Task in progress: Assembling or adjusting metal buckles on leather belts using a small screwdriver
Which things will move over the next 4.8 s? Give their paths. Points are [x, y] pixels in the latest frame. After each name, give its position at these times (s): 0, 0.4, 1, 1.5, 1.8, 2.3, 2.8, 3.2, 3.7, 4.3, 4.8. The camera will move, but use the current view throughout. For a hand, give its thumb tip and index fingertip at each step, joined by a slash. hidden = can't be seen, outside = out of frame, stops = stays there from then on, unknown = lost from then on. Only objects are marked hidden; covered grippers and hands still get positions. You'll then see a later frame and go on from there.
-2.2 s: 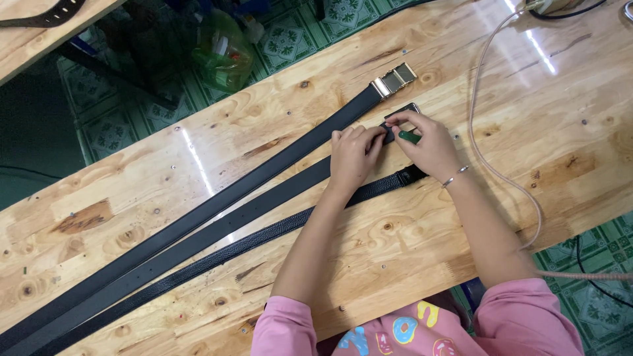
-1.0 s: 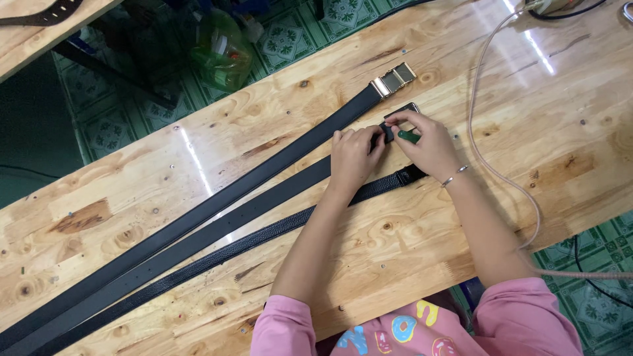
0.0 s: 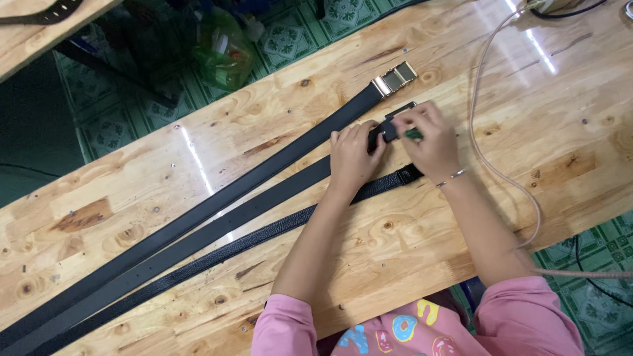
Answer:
green-handled screwdriver: [411, 133] [428, 134] [418, 136] [417, 138] [417, 136] [397, 124] [403, 119] [412, 116] [409, 118] [407, 116] [443, 99]
left hand: [380, 136]/[376, 126] [377, 136]/[376, 128] [376, 137]/[376, 129] [377, 137]/[377, 129] [391, 141]/[389, 133] [388, 135]/[386, 133] [361, 131]/[370, 115] [369, 135]/[373, 116] [368, 134]/[374, 114] [374, 139]/[373, 143] [415, 215]/[411, 178]
right hand: [399, 125]/[398, 123] [432, 115]/[414, 132] [416, 119]/[413, 125] [410, 123]/[409, 125] [406, 120]/[405, 120] [394, 130]/[392, 111] [411, 119]/[408, 93] [410, 117]/[421, 93] [407, 119]/[411, 97] [405, 119]/[409, 89] [454, 87]/[461, 72]

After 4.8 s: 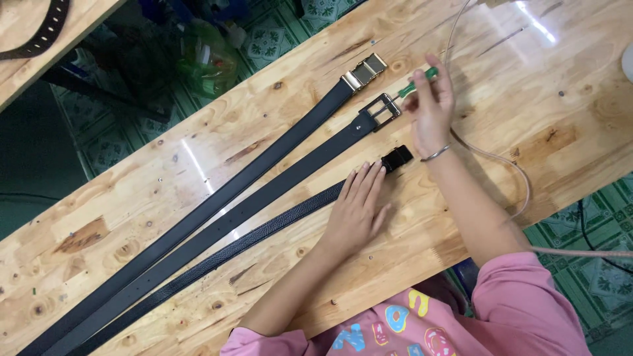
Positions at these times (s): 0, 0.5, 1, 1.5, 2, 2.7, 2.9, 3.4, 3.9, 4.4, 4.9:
green-handled screwdriver: [410, 87] [420, 84] [413, 85] [385, 100] [388, 102] [391, 99] [391, 100] [393, 101] [386, 103] [385, 101] [371, 116]
left hand: [393, 205]/[384, 169] [386, 182]/[392, 164] [386, 181]/[391, 165] [383, 182]/[389, 167] [387, 184]/[392, 166] [387, 185]/[394, 186] [394, 181]/[398, 184] [404, 184]/[398, 191] [390, 177]/[395, 171] [358, 158]/[349, 133] [356, 159]/[351, 133]
right hand: [418, 74]/[425, 58] [431, 69]/[437, 57] [423, 72]/[429, 58] [393, 87]/[394, 81] [398, 86]/[397, 83] [400, 84]/[399, 80] [403, 84]/[401, 80] [403, 86]/[403, 83] [393, 88]/[392, 85] [395, 85]/[392, 81] [367, 115]/[364, 98]

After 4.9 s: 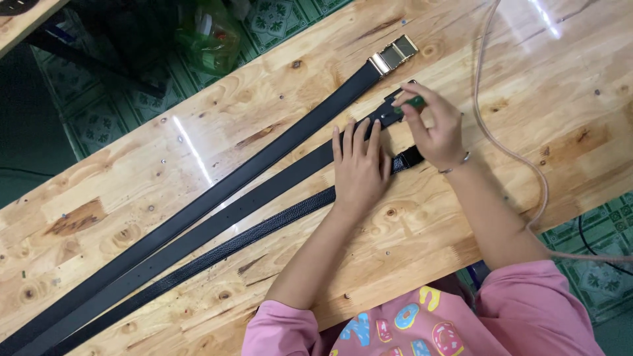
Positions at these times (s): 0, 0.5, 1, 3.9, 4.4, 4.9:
green-handled screwdriver: [408, 105] [405, 101] [410, 97] [344, 151] stops
left hand: [383, 149]/[379, 122] [384, 150]/[380, 121] [383, 149]/[379, 122] [354, 145]/[358, 131] stops
right hand: [404, 103]/[402, 84] [415, 105]/[412, 77] [420, 100]/[419, 70] unknown

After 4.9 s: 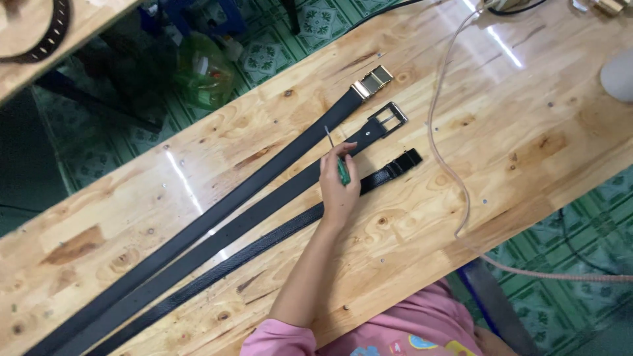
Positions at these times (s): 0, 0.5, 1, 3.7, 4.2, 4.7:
green-handled screwdriver: [340, 164] [345, 162] [347, 163] [397, 105] stops
pale pink cable: [442, 164] [466, 146] [519, 112] [481, 150] stops

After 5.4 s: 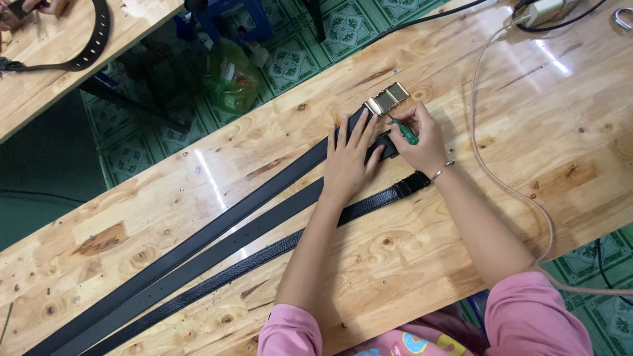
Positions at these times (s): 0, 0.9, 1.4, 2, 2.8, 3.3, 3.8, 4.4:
green-handled screwdriver: [404, 130] [412, 137] [404, 139] [413, 120] [401, 127] stops
left hand: [383, 147]/[378, 116] [382, 146]/[369, 116] [380, 146]/[373, 116] [348, 142]/[352, 114] [346, 141]/[355, 119] [351, 151]/[354, 140] [359, 139]/[322, 113] [374, 127]/[353, 103]

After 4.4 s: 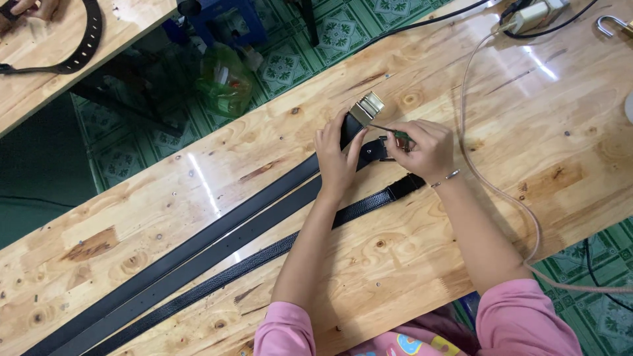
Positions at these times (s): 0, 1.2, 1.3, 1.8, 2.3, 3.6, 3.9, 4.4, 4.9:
green-handled screwdriver: [396, 133] [389, 142] [389, 143] [388, 143] [389, 142] [385, 146] [386, 145] [406, 145] [402, 131]
left hand: [366, 130]/[346, 106] [362, 138]/[342, 115] [361, 137]/[341, 115] [372, 147]/[356, 125] [377, 144]/[362, 119] [377, 144]/[360, 118] [377, 146]/[360, 120] [382, 145]/[366, 126] [375, 142]/[362, 120]
right hand: [388, 130]/[390, 126] [391, 129]/[379, 139] [390, 128]/[378, 139] [391, 126]/[387, 143] [396, 121]/[401, 117] [394, 125]/[401, 129] [396, 127]/[402, 129] [403, 127]/[401, 127] [411, 115]/[413, 111]

